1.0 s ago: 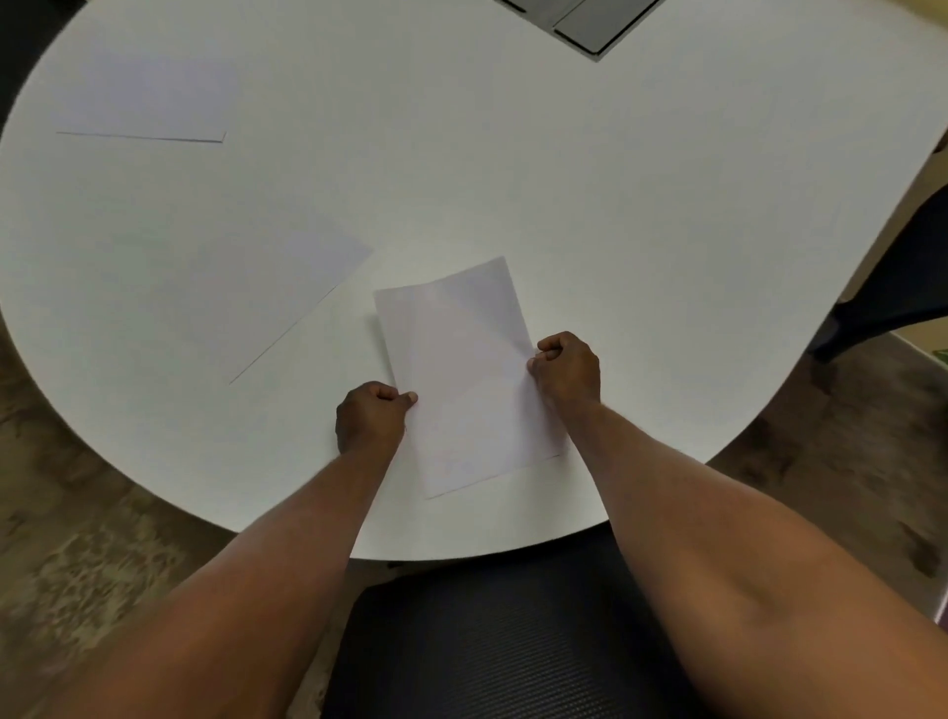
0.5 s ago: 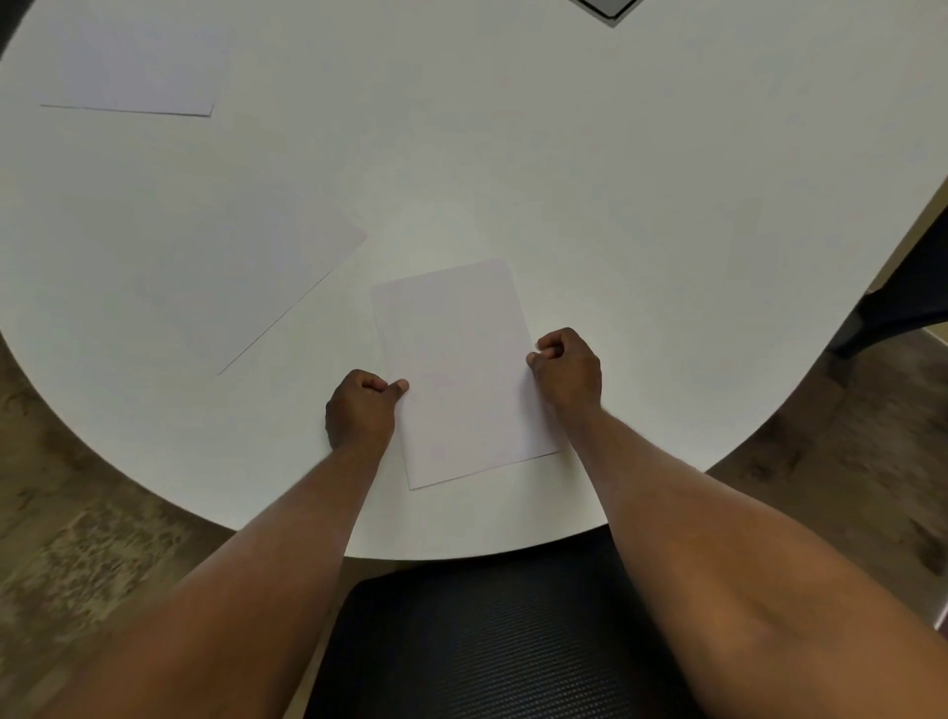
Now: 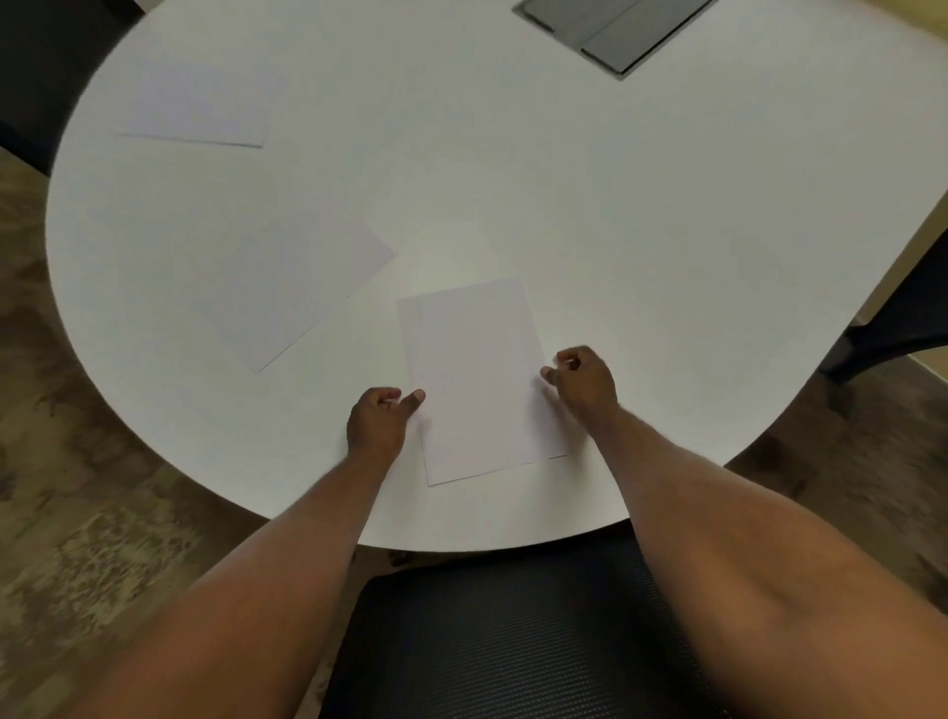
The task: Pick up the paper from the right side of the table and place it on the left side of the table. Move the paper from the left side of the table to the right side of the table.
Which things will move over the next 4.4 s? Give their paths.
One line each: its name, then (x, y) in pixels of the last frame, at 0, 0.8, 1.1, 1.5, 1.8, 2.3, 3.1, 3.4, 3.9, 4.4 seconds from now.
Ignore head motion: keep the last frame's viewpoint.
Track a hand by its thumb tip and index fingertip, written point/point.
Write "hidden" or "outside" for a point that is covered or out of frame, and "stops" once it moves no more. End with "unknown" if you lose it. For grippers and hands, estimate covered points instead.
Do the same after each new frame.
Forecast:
white paper sheet: (293, 286) (293, 286) (293, 286) (293, 286) (293, 286) (293, 286) (293, 286) (302, 272) (291, 276) (281, 269)
left hand: (420, 394)/(401, 399) (338, 481)/(310, 416) (234, 480)/(220, 403) (14, 459)/(18, 372) outside (69, 318)/(90, 259) (234, 264)/(228, 239) (247, 254)/(234, 235) (248, 256)/(241, 247) (230, 226)/(235, 224)
right hand: (544, 374)/(555, 363) (509, 433)/(548, 377) (414, 430)/(470, 370) (216, 429)/(290, 368) (84, 403)/(165, 342) (167, 322)/(232, 292) (254, 299)/(315, 300) (245, 297)/(306, 297) (244, 286)/(300, 281) (248, 292)/(303, 285)

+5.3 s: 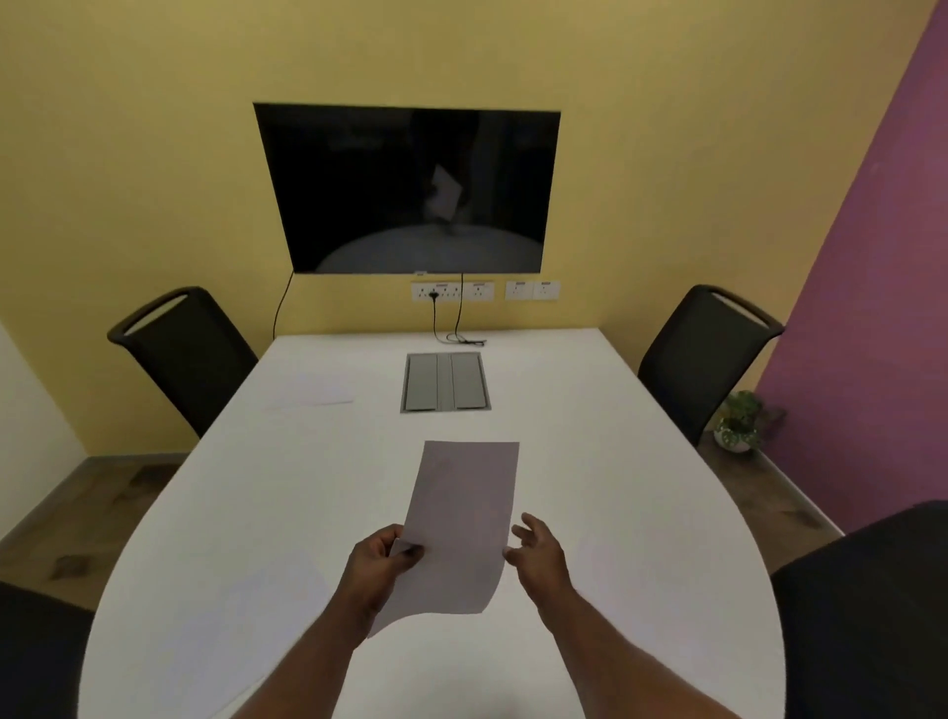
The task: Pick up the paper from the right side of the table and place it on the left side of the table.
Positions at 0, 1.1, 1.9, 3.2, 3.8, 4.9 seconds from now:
white paper sheet: (456, 526) (814, 520) (880, 428) (701, 333) (624, 337) (592, 413)
left hand: (425, 557)/(427, 546) (829, 551)/(835, 558) (895, 426)/(891, 426) (727, 336)/(728, 343) (648, 344)/(650, 344) (609, 406)/(614, 408)
right hand: (510, 561)/(519, 525) outside outside (744, 299)/(748, 297) (646, 303)/(648, 298) (590, 375)/(586, 374)

